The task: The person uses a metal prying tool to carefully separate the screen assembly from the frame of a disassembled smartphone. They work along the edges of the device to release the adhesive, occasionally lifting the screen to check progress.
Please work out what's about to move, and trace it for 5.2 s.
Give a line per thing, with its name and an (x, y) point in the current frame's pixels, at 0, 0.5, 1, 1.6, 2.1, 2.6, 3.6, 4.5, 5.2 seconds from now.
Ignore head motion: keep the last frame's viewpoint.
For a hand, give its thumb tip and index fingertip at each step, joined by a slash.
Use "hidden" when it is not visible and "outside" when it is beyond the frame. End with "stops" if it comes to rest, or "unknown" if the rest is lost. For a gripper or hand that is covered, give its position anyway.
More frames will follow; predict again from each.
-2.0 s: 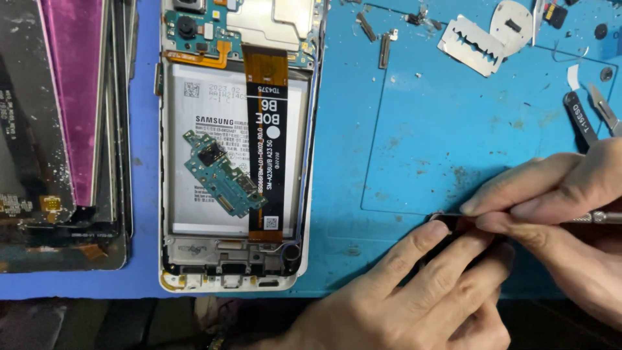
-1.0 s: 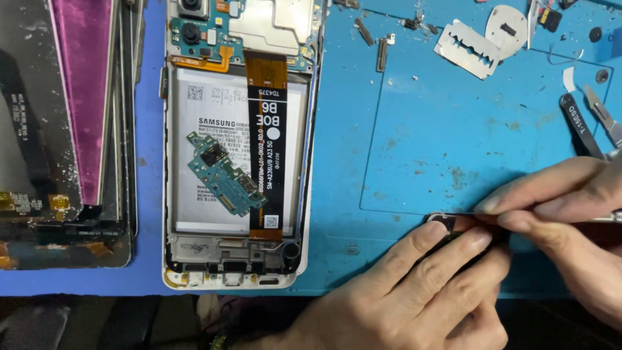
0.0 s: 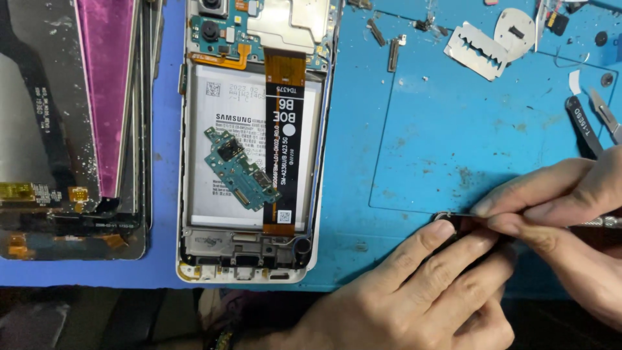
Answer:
metal prying tool: (575, 221) (575, 215) (567, 218) (576, 227) (580, 228) (554, 218) (560, 219) (561, 238) (574, 234)
left hand: (486, 275)/(484, 282) (485, 276)/(476, 288) (483, 279)/(477, 286) (484, 272)/(475, 286) (486, 277)/(477, 287) (487, 279)/(474, 289) (485, 279)/(475, 289) (484, 279)/(475, 291) (481, 283)/(476, 284)
right hand: (509, 223)/(535, 219) (510, 221)/(539, 222) (500, 224)/(534, 220) (511, 225)/(541, 229) (514, 226)/(551, 220) (494, 219)/(527, 223) (491, 225)/(539, 218) (493, 233)/(533, 233) (511, 232)/(539, 239)

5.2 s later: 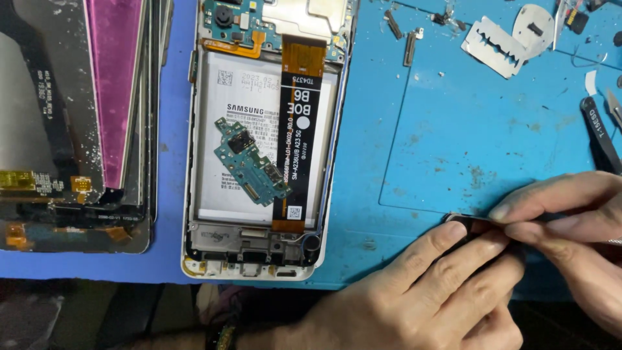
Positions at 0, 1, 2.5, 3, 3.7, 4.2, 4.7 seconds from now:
black phone screen assembly: (481, 279) (477, 278) hidden hidden outside outside outside
metal prying tool: (588, 236) (564, 228) (620, 242) outside outside outside outside
right hand: (522, 233)/(552, 241) (495, 231)/(544, 226) (544, 274)/(577, 305) (576, 261)/(602, 293) (527, 268)/(523, 256) (577, 308)/(540, 292) outside

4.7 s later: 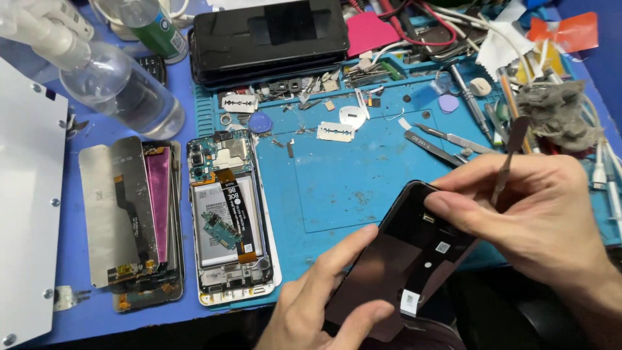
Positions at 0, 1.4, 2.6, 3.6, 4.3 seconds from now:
black phone screen assembly: (398, 267) (385, 208) (367, 205) (368, 207) (369, 211)
metal prying tool: (500, 185) (571, 229) (489, 234) (480, 232) (482, 243)
left hand: (383, 314)/(369, 235) (425, 264)/(410, 185) (434, 220)/(423, 186) (435, 221)/(426, 189) (435, 225)/(429, 188)
right hand: (440, 205)/(440, 194) (619, 211)/(586, 195) (466, 254)/(482, 221) (453, 244)/(467, 221) (469, 259)/(458, 236)

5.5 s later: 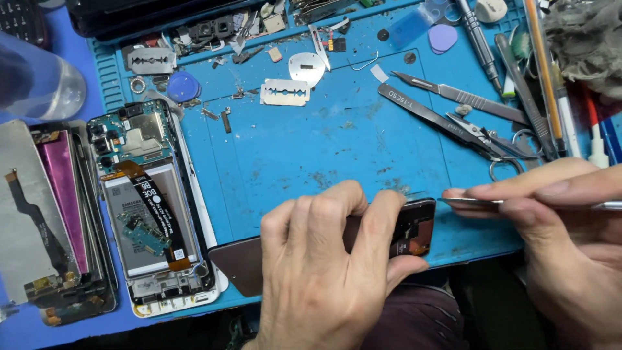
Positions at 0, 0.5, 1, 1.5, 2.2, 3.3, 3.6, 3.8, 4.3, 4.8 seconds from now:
black phone screen assembly: (323, 245) (323, 275) (328, 271) (319, 280) (323, 280) (317, 279) (317, 276) (311, 287) (317, 273) (310, 280)
metal prying tool: (554, 205) (550, 238) (508, 209) (473, 184) (478, 164) (487, 180) (482, 175) (486, 175) (462, 183) (468, 172)
left hand: (430, 245)/(395, 191) (448, 284)/(398, 199) (393, 232)/(399, 230) (412, 235)/(402, 239) (406, 238)/(407, 234) (416, 269)/(403, 229) (406, 256)/(405, 222) (421, 301)/(405, 220) (408, 258)/(398, 232) (424, 287)/(394, 216)
right hand: (514, 189)/(495, 204) (492, 235)/(510, 221) (529, 170)/(509, 156) (458, 200)/(451, 211) (465, 192)/(456, 188) (475, 201)/(462, 181) (468, 193)/(462, 179) (468, 189)/(461, 170) (462, 200)/(451, 193) (461, 186)/(458, 172)

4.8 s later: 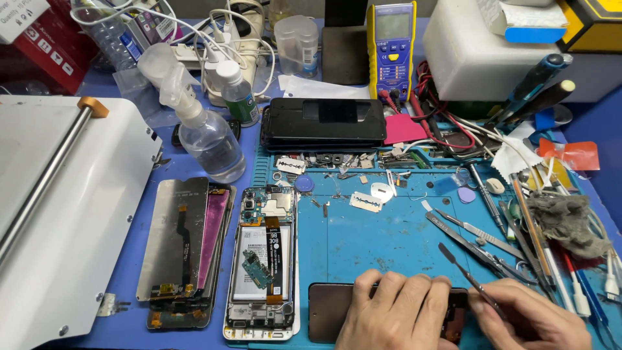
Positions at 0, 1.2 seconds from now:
metal prying tool: (486, 297) (482, 336)
left hand: (463, 317)/(443, 279) (471, 317)/(456, 252)
right hand: (482, 309)/(479, 295) outside/(452, 340)

